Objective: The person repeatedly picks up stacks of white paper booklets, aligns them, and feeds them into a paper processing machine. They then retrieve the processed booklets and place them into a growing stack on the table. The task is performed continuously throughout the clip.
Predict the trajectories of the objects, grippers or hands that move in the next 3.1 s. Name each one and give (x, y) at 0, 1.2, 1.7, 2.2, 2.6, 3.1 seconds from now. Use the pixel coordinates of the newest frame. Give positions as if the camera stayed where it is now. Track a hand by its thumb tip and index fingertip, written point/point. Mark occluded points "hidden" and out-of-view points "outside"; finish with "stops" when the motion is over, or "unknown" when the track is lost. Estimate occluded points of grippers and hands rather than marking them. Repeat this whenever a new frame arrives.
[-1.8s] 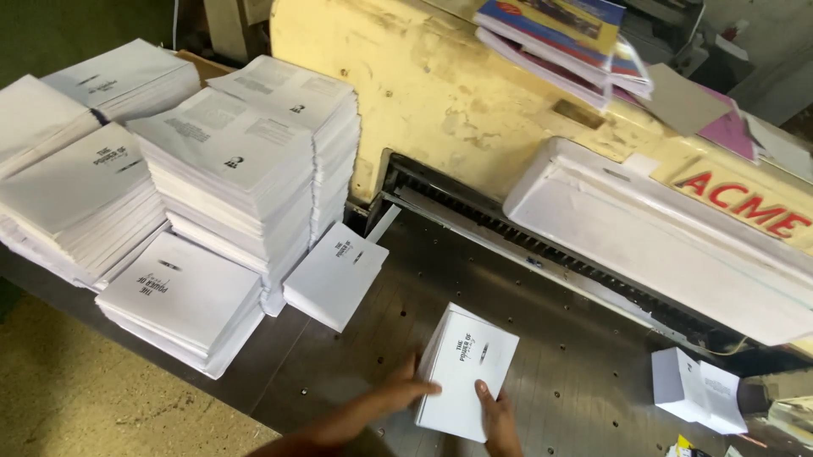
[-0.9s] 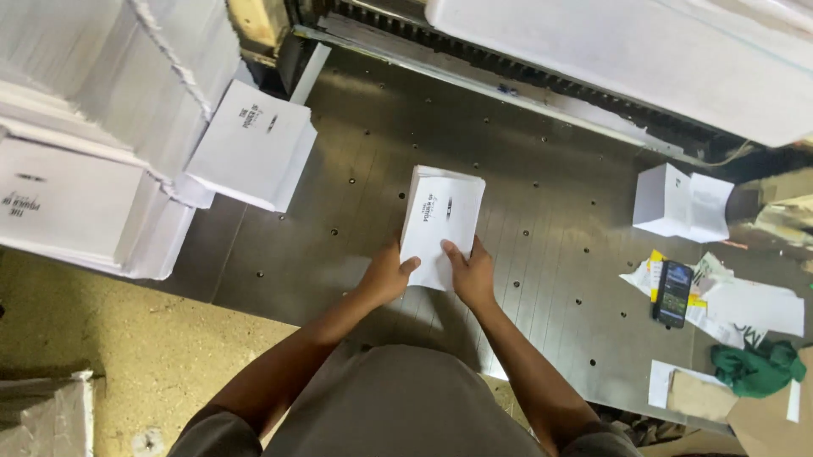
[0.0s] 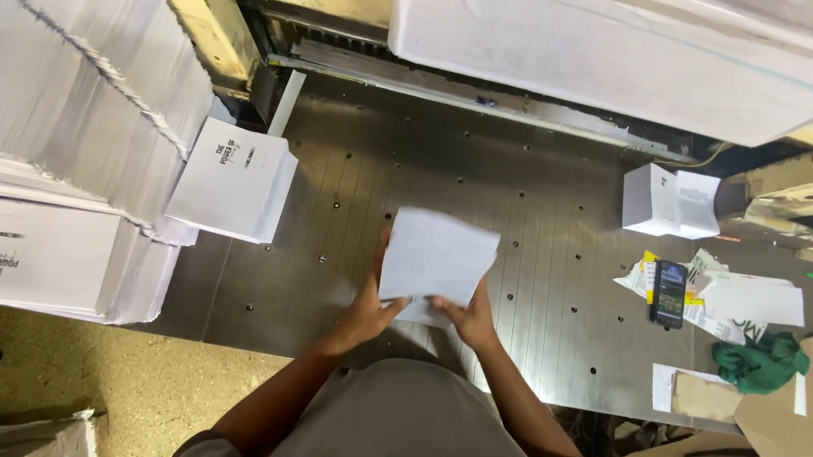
thick stack of white booklets: (436, 263) hidden hidden (404, 283) (406, 301) (393, 304)

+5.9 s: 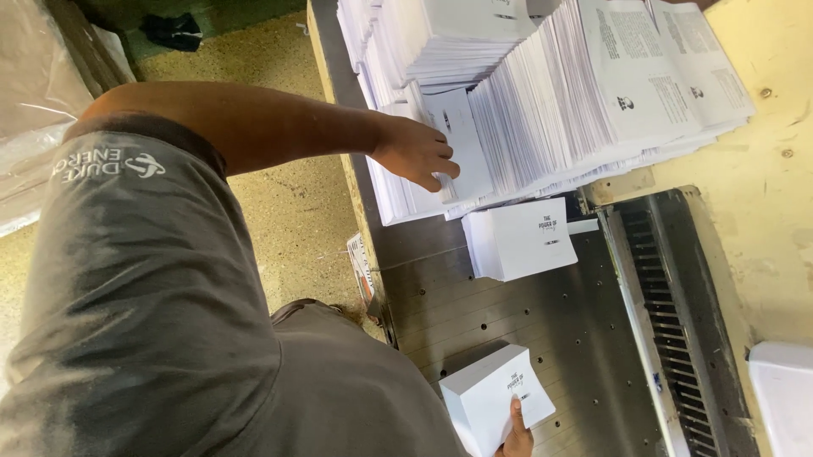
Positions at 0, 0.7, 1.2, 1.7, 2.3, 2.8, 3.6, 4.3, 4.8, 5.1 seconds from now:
thick stack of white booklets: (498, 397) (495, 397) (494, 397) (483, 395) (463, 400) (477, 401) outside outside outside outside
thin bundle of white booklets: (447, 142) (448, 142) (457, 136) (552, 228) (667, 433) (496, 386) (530, 452) hidden hidden hidden
left hand: (424, 171)/(444, 176) (413, 176)/(428, 180) (427, 145)/(444, 165) (535, 208)/(583, 112) (604, 402)/(615, 401) (477, 384)/(481, 384) outside/(547, 410) outside/(571, 435) outside/(553, 423) outside
right hand: (515, 398)/(501, 402) (511, 399)/(499, 405) (510, 396)/(497, 407) (500, 395)/(500, 398) (501, 389)/(494, 395) (514, 406)/(505, 390) outside outside outside outside

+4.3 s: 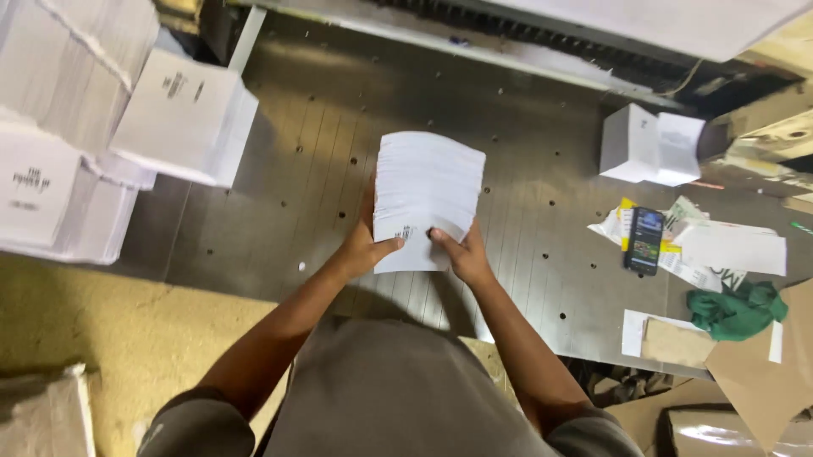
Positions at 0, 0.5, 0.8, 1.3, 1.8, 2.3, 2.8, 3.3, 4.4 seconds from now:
thick stack of white booklets: (427, 199) (426, 213) (435, 234) (433, 251) (432, 244) (431, 261) (428, 258) (381, 252) (319, 202)
left hand: (400, 238)/(385, 179) (415, 231)/(398, 181) (407, 266)/(391, 200) (397, 279)/(391, 207) (401, 277)/(395, 197) (402, 283)/(386, 224) (385, 263)/(404, 231) (367, 274)/(343, 252) (296, 221)/(287, 174)
right hand: (424, 228)/(451, 193) (429, 217)/(453, 193) (433, 268)/(468, 209) (433, 282)/(463, 236) (435, 289)/(469, 221) (432, 284)/(458, 237) (426, 273)/(449, 240) (372, 261)/(367, 246) (319, 219)/(348, 191)

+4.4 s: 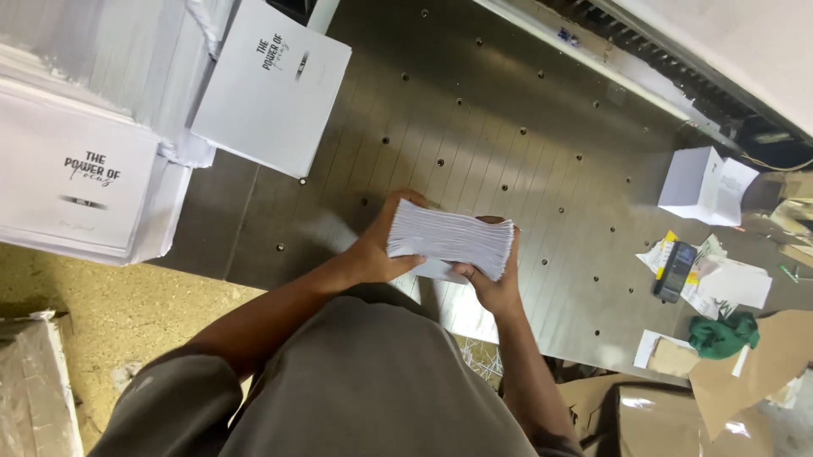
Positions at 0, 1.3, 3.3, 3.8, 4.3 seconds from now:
thick stack of white booklets: (450, 241) (435, 259) (506, 36) (501, 46) (501, 30)
left hand: (420, 256)/(417, 203) (419, 257)/(424, 208) (480, 1)/outside unknown
right hand: (452, 263)/(477, 231) (461, 280)/(459, 250) (545, 36)/(543, 40) (540, 38)/(542, 39) (545, 37)/(537, 48)

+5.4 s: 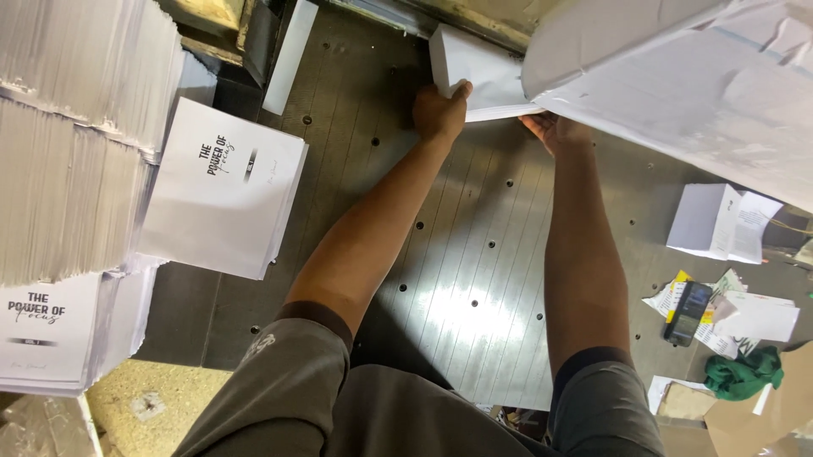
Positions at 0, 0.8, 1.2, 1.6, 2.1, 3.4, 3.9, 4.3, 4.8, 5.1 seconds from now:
thick stack of white booklets: (483, 79) (450, 178) (459, 146) (475, 92) (463, 114) (481, 67) (480, 78) (479, 77) (468, 197) (459, 262)
left hand: (467, 83)/(456, 91) (444, 207)/(419, 194) (442, 177)/(412, 151) (465, 104)/(428, 90) (454, 96)/(421, 87) (469, 64)/(452, 97) (469, 72)/(451, 106) (469, 74)/(451, 97) (443, 206)/(424, 204) (462, 296)/(437, 285)
right hand: (553, 95)/(547, 97) (485, 230)/(474, 226) (471, 184)/(471, 187) (500, 119)/(495, 126) (503, 114)/(494, 114) (488, 88)/(470, 113) (487, 88)/(469, 116) (487, 88)/(470, 117) (483, 219)/(478, 226) (486, 298)/(477, 296)

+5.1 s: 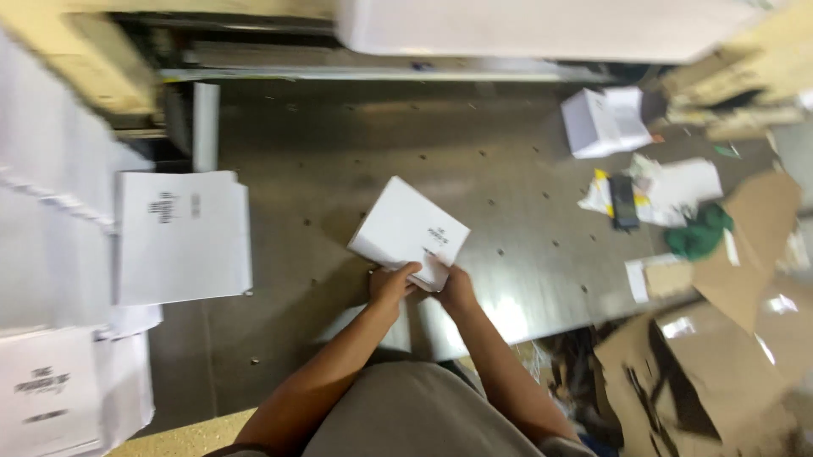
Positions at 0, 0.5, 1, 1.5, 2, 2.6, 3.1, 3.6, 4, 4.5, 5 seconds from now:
thick stack of white booklets: (408, 234) (451, 265) (483, 286) (506, 288) (506, 290) (499, 283) (493, 300) (488, 297) (486, 308) (532, 274) (549, 299)
left hand: (420, 257)/(402, 263) (453, 300)/(432, 306) (479, 293)/(448, 274) (484, 311)/(466, 265) (480, 310)/(462, 261) (472, 309)/(479, 263) (470, 323)/(449, 299) (467, 312)/(447, 297) (468, 319)/(446, 299) (530, 313)/(511, 281) (555, 320)/(535, 302)
right hand: (441, 251)/(437, 256) (481, 266)/(476, 268) (500, 290)/(494, 273) (513, 307)/(522, 243) (507, 310)/(528, 244) (488, 300)/(496, 258) (496, 317)/(482, 298) (497, 306)/(486, 288) (499, 314)/(487, 297) (555, 258)/(522, 246) (562, 269)/(526, 256)

